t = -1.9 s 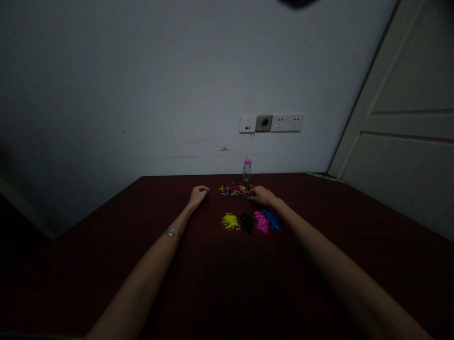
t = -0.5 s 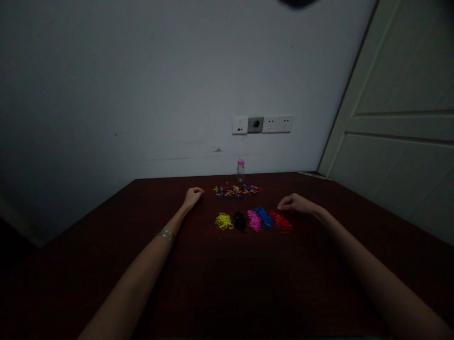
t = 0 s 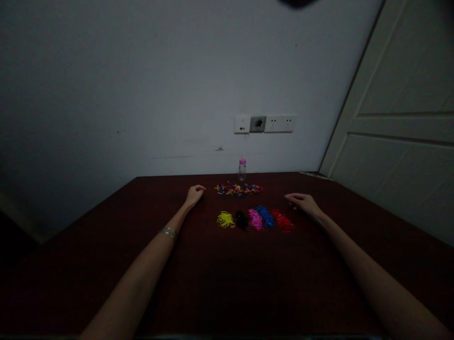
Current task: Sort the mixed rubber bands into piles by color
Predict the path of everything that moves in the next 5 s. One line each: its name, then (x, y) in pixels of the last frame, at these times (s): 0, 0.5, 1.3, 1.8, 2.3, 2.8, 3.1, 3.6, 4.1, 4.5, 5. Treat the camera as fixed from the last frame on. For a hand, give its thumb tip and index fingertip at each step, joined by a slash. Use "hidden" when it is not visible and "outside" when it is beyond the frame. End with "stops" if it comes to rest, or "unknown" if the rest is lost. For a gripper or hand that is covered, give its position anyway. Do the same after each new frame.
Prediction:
pink rubber band: hidden hidden hidden (230, 195) (250, 210) hidden hidden hidden hidden hidden hidden
left hand: (202, 192)/(206, 190) (203, 190)/(206, 188) (218, 193)/(218, 193) (228, 195)/(229, 195) (248, 210)/(249, 211) (221, 188)/(221, 192) stops
right hand: (286, 197)/(284, 198) (284, 197)/(284, 198) (284, 198)/(284, 198) (283, 198)/(283, 199) (284, 199)/(283, 199) (284, 199)/(282, 200) (282, 201)/(281, 202) (272, 200)/(270, 201) (248, 197)/(245, 196) (247, 196)/(246, 198) (250, 193)/(249, 193)

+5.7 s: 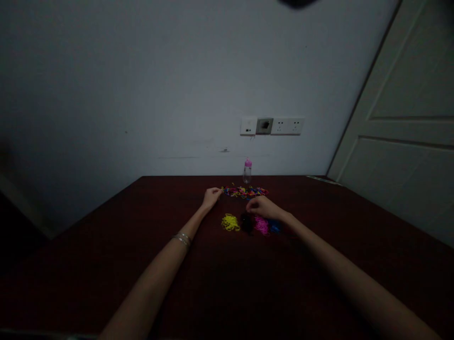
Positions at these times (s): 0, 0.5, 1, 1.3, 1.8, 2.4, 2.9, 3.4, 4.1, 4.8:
pink rubber band: hidden hidden hidden hidden hidden hidden (231, 195) (229, 195) (254, 211) (261, 213)
left hand: (223, 190)/(223, 195) (223, 190)/(223, 195) (223, 192)/(224, 195) (223, 193)/(224, 195) (223, 193)/(224, 195) (223, 193)/(224, 195) (230, 196)/(230, 196) (229, 195)/(229, 196) (252, 211)/(254, 211) (259, 211)/(262, 213)
right hand: (250, 211)/(247, 212) (265, 200)/(260, 198) (290, 201)/(287, 198) stops

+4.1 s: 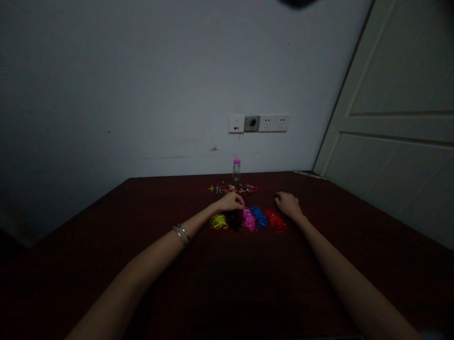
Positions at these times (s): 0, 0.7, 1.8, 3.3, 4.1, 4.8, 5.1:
left hand: (242, 208)/(244, 209) (249, 208)/(252, 210) (248, 205)/(251, 207) (252, 211)/(254, 213) (212, 182)/(211, 186) (205, 185)/(205, 190) (206, 186)/(205, 190)
right hand: (277, 198)/(275, 195) (277, 198)/(275, 195) (276, 198)/(274, 195) (277, 198)/(275, 196) (277, 198)/(275, 196) (268, 195)/(265, 191) (261, 191)/(258, 189)

